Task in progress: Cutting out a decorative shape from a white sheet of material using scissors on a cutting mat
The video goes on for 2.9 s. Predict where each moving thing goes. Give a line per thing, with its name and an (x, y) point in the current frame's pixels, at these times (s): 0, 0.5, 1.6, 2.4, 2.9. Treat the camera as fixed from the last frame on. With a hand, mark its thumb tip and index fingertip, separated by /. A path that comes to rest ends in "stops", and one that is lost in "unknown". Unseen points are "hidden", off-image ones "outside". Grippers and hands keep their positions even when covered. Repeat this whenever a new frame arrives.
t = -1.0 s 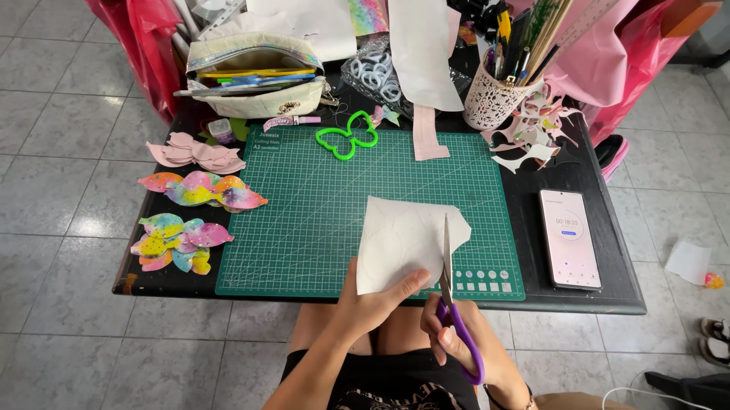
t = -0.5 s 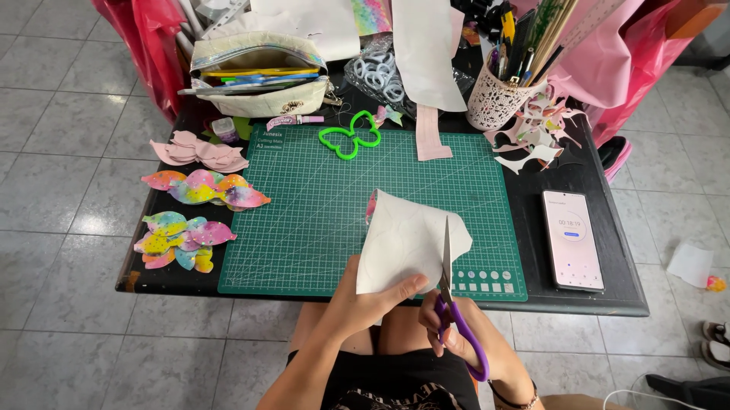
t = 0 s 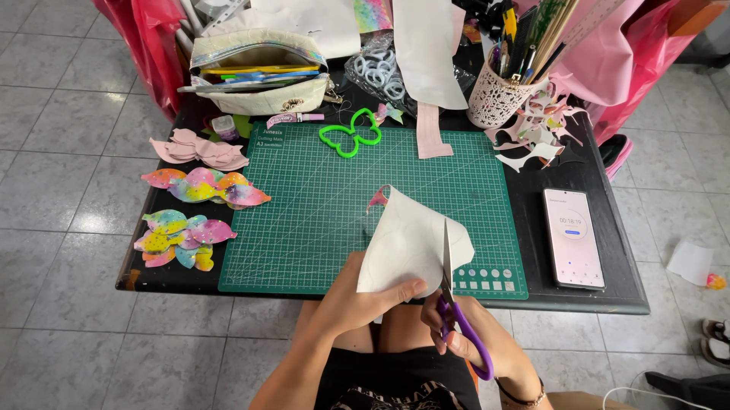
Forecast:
white sheet of craft material: (408, 239) (408, 242) (420, 247) stops
purple-handled scissors: (451, 298) (454, 300) (463, 309) (457, 298) (456, 298)
left hand: (423, 285)/(394, 290) (422, 288)/(389, 289) (421, 254)/(424, 237) (432, 273)/(419, 252) (431, 273)/(418, 254)
right hand: (447, 334)/(445, 335) (451, 336)/(457, 340) (448, 341)/(469, 342) (428, 333)/(434, 343) (423, 323)/(434, 347)

